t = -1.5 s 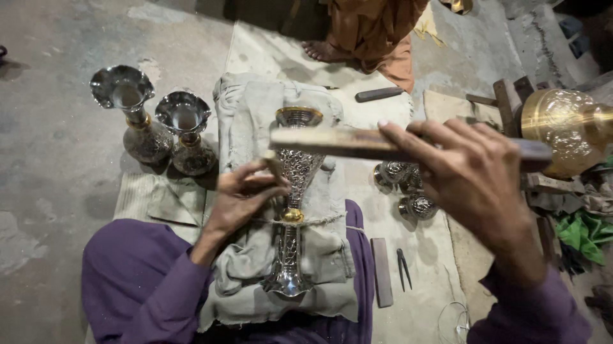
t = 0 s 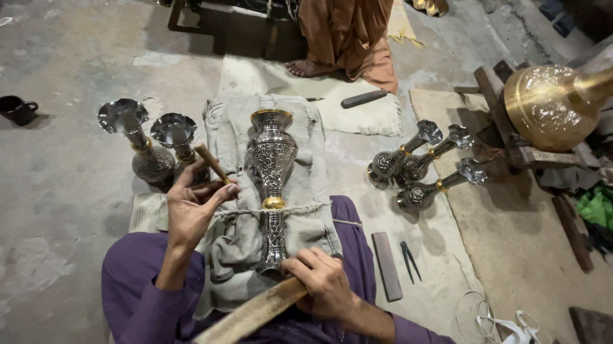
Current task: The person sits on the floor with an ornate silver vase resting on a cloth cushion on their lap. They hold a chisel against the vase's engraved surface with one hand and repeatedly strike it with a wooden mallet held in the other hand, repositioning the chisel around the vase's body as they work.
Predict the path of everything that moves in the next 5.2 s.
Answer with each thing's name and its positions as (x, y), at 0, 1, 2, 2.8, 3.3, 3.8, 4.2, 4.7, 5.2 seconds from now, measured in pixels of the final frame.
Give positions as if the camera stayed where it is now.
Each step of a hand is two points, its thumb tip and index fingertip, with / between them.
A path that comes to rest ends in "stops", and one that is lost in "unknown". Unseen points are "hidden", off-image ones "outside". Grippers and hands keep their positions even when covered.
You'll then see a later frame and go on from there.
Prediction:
flat wooden mallet: (268, 304) (372, 155) (374, 168) (435, 179) (390, 226) (362, 202) (358, 179) (347, 174) (371, 136)
slim metal chisel: (215, 165) (294, 169) (287, 164) (151, 211) (100, 247) (198, 136) (293, 118) (298, 122) (301, 124)
left hand: (226, 187)/(211, 158) (282, 188)/(295, 156) (280, 187)/(285, 154) (178, 204)/(152, 181) (121, 249)/(98, 238) (215, 161)/(191, 124) (288, 140)/(293, 110) (291, 143)/(300, 111) (291, 145)/(301, 112)
right hand: (295, 288)/(286, 266) (369, 195)/(377, 165) (384, 181)/(375, 145) (393, 211)/(404, 187) (328, 248)/(342, 236) (335, 234)/(340, 221) (357, 212)/(370, 179) (356, 197)/(356, 165) (393, 164)/(392, 126)

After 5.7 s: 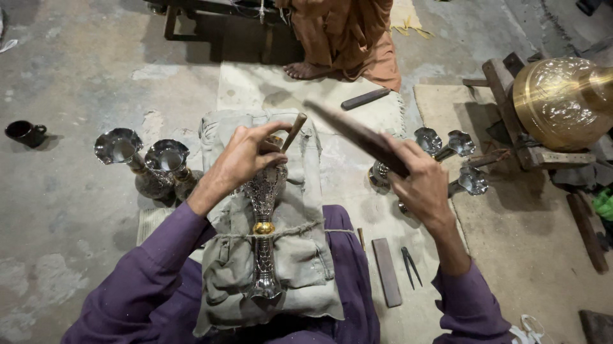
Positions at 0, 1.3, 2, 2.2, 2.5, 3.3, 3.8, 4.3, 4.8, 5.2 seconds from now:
flat wooden mallet: (369, 141) (382, 131) (379, 129) (373, 144) (375, 134) (376, 135) (377, 138) (375, 134) (371, 128) (363, 94)
slim metal chisel: (292, 135) (295, 136) (293, 135) (290, 134) (290, 135) (287, 133) (285, 133) (283, 132) (280, 133) (278, 135)
left hand: (287, 156)/(293, 124) (286, 158)/(295, 126) (283, 157)/(293, 124) (284, 157)/(291, 123) (283, 158)/(290, 124) (280, 159)/(286, 125) (278, 159)/(285, 125) (275, 157)/(280, 123) stops
right hand: (389, 173)/(387, 133) (395, 162)/(397, 126) (396, 159)/(397, 121) (394, 168)/(386, 131) (395, 162)/(389, 121) (391, 159)/(386, 121) (395, 158)/(381, 119) (397, 156)/(378, 114) (395, 147)/(373, 110) (388, 136)/(371, 98)

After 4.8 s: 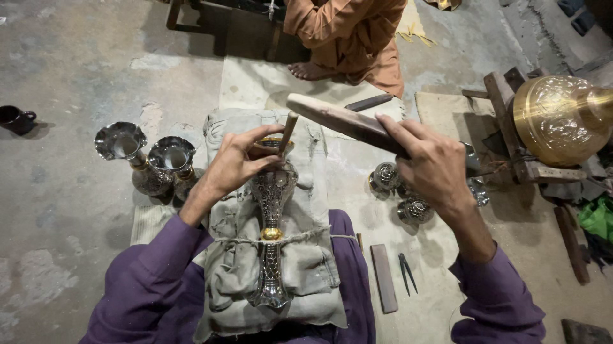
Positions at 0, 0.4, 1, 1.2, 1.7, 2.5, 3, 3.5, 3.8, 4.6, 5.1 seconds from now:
flat wooden mallet: (379, 135) (374, 101) (370, 125) (376, 94) (367, 104) (367, 94) (369, 105) (378, 113) (376, 114) (370, 106) (371, 110)
slim metal chisel: (286, 135) (284, 137) (282, 137) (282, 139) (282, 136) (276, 139) (276, 139) (276, 139) (275, 138) (273, 141) (268, 143)
left hand: (278, 159)/(284, 125) (278, 161)/(284, 127) (275, 163)/(280, 129) (274, 162)/(281, 127) (273, 161)/(280, 127) (271, 164)/(274, 130) (271, 165)/(274, 131) (272, 165)/(274, 131) (271, 166)/(274, 132) (269, 166)/(272, 133) (266, 166)/(268, 134)
right hand: (401, 155)/(383, 117) (396, 144)/(383, 106) (390, 142)/(381, 102) (390, 139)/(383, 95) (391, 136)/(377, 95) (398, 128)/(383, 89) (395, 125)/(377, 92) (400, 123)/(376, 93) (395, 123)/(376, 95) (389, 118)/(372, 87) (391, 117)/(369, 87)

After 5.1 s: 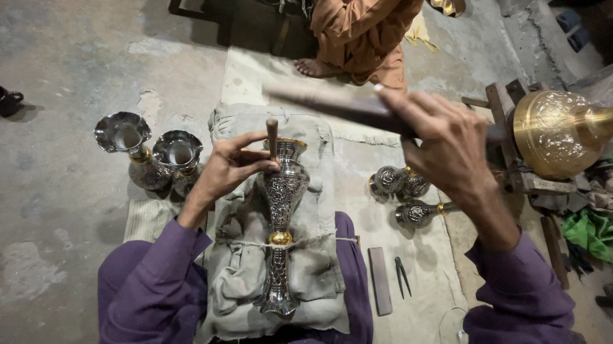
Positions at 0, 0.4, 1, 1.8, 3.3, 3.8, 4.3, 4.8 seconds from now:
flat wooden mallet: (383, 115) (377, 132) (375, 121) (262, 289) (345, 204) (360, 183) (350, 188) (394, 142)
slim metal chisel: (273, 140) (285, 135) (281, 133) (184, 259) (280, 123) (302, 133) (308, 139) (309, 139)
left hand: (270, 165)/(274, 132) (280, 161)/(282, 127) (275, 159)/(279, 127) (203, 271)/(199, 256) (286, 147)/(279, 110) (294, 158)/(304, 126) (297, 161)/(311, 127) (298, 159)/(311, 129)
right hand: (403, 123)/(384, 91) (400, 158)/(382, 115) (399, 131)/(378, 101) (288, 306)/(281, 278) (319, 240)/(325, 228) (347, 215)/(363, 185) (346, 212)/(359, 183) (385, 180)/(400, 145)

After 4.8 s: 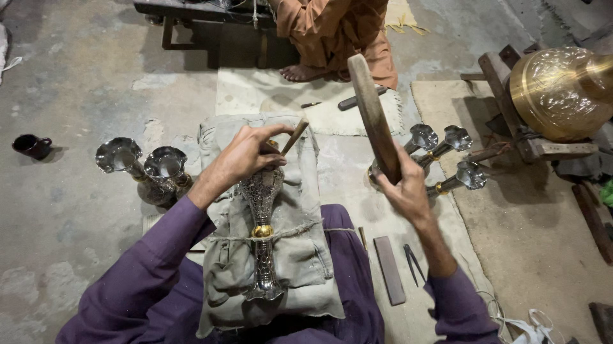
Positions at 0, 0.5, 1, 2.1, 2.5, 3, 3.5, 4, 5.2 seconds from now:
flat wooden mallet: (377, 129) (376, 133) (363, 148) (379, 136) (360, 150) (380, 150) (377, 128) (373, 115) (365, 125)
right hand: (375, 167)/(384, 131) (378, 174)/(386, 129) (388, 177)/(381, 141) (388, 168)/(389, 130) (384, 176)/(377, 141) (382, 171)/(378, 131) (382, 162)/(381, 121) (386, 158)/(381, 121) (396, 148)/(382, 116)

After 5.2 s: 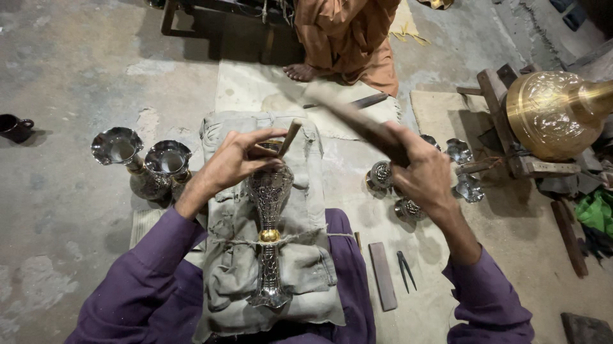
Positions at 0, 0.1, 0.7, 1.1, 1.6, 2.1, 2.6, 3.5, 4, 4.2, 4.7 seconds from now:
flat wooden mallet: (371, 131) (378, 113) (372, 139) (373, 107) (369, 98) (365, 99) (358, 92) (352, 117) (337, 117) (319, 75) (309, 71)
slim metal chisel: (288, 140) (289, 141) (286, 142) (284, 142) (281, 142) (278, 142) (274, 142) (268, 141) (266, 140) stops
left hand: (279, 165)/(287, 132) (278, 167)/(288, 134) (275, 165)/(285, 133) (274, 166)/(284, 134) (272, 166)/(280, 132) (270, 166)/(277, 131) (267, 167)/(273, 132) (265, 166)/(268, 132) stops
right hand: (400, 157)/(389, 124) (388, 158)/(386, 121) (399, 157)/(380, 124) (387, 149)/(379, 112) (384, 144)/(379, 107) (383, 139)/(377, 105) (379, 134)/(369, 100) (384, 128)/(355, 100) (361, 121)/(344, 105) (346, 119)/(333, 86) (344, 111)/(335, 89)

